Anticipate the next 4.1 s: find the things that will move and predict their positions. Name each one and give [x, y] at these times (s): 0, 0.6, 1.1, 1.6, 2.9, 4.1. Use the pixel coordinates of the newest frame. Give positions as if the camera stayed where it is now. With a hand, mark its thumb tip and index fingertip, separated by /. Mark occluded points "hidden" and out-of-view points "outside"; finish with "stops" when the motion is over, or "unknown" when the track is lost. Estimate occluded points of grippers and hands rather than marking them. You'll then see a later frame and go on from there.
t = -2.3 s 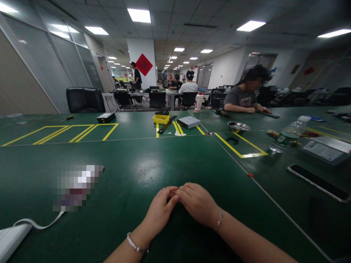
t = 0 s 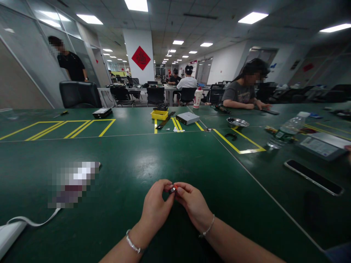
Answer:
small black and silver connector: [172, 190] [171, 189] [218, 161] hidden hidden hidden
left hand: [171, 192]/[172, 185] [170, 192]/[170, 187] [167, 189]/[166, 177] [165, 188]/[164, 178] unknown
right hand: [176, 187]/[174, 185] [176, 192]/[172, 185] [220, 161]/[218, 160] [257, 167]/[255, 167] [245, 163]/[256, 165] [241, 162]/[240, 161]

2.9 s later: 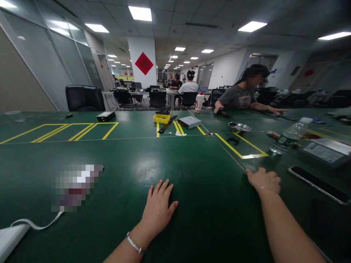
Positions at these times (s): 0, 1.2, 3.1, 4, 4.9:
small black and silver connector: hidden hidden [169, 190] [176, 189] [177, 191]
right hand: [249, 169]/[260, 171] [244, 168]/[243, 167] [250, 173]/[246, 173] [180, 188]/[177, 188] [180, 189]/[181, 189]

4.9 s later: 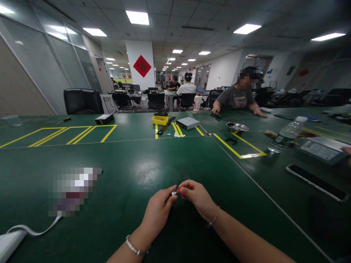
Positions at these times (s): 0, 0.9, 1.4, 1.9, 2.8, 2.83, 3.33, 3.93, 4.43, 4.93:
small black and silver connector: [175, 192] [171, 191] [191, 176] [215, 176] [256, 174] [256, 174] hidden hidden hidden [182, 189]
small red plastic cap: [179, 189] [174, 189] [193, 175] [216, 174] [257, 173] stops
left hand: [174, 196]/[178, 187] [172, 193]/[172, 192] [175, 198]/[174, 188] [168, 196]/[170, 191] [174, 203]/[173, 186] [174, 203]/[173, 187] unknown
right hand: [179, 190]/[180, 190] [179, 187]/[171, 190] [194, 173]/[192, 172] [261, 172]/[258, 172] [182, 203]/[175, 185] [183, 201]/[176, 184] [251, 166]/[262, 166] [256, 171]/[256, 168] [255, 170]/[253, 168] [184, 192]/[182, 187]

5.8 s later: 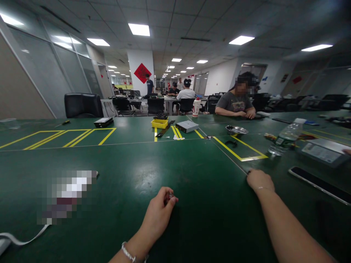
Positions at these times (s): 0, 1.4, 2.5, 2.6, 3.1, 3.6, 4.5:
small black and silver connector: [172, 197] [177, 199] hidden hidden [177, 199] [238, 162] [252, 174]
small red plastic cap: hidden [177, 196] [173, 195] [174, 196] [179, 200] [240, 162] [255, 174]
left hand: [174, 197]/[175, 195] [179, 203]/[179, 202] [177, 199]/[178, 198] [178, 199]/[178, 198] [175, 197]/[179, 199] [170, 197]/[174, 194] [171, 199]/[174, 187]
right hand: [251, 174]/[249, 174] [180, 197]/[175, 196] [176, 201]/[171, 194] [177, 201]/[172, 195] [179, 201]/[174, 194] [236, 163]/[237, 161] [187, 192]/[183, 176]

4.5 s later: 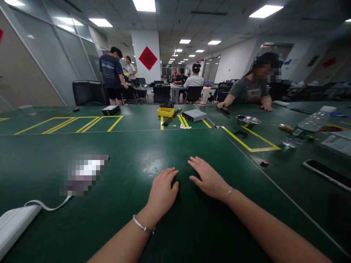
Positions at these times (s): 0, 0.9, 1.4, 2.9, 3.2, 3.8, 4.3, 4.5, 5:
small black and silver connector: [263, 164] hidden hidden hidden [180, 176] [181, 179] [178, 174] [178, 174] [177, 178]
small red plastic cap: [267, 163] hidden hidden hidden hidden [186, 178] [186, 175] [187, 173] [182, 175]
left hand: [177, 183]/[180, 172] [178, 187]/[180, 177] [178, 187]/[181, 177] [180, 177]/[183, 176] [183, 179]/[184, 177] [185, 184]/[181, 182] [176, 173]/[180, 183] [178, 176]/[179, 177] [180, 179]/[180, 180]
right hand: [193, 177]/[189, 162] [259, 161]/[263, 160] unknown

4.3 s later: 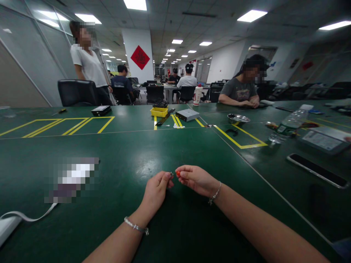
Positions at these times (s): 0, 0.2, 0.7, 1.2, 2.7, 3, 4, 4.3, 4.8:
left hand: [170, 173]/[173, 183] [172, 175]/[172, 177] [174, 179]/[173, 179] [172, 178]/[171, 181] [171, 184]/[174, 181] [172, 184]/[174, 178] [173, 187]/[175, 176] stops
right hand: [179, 174]/[178, 172] [180, 172]/[178, 171] [175, 176]/[174, 174] [174, 174]/[169, 176] [256, 158]/[255, 159] [231, 147]/[232, 143] [244, 152]/[258, 153] [247, 155]/[253, 155] [250, 157]/[254, 158]

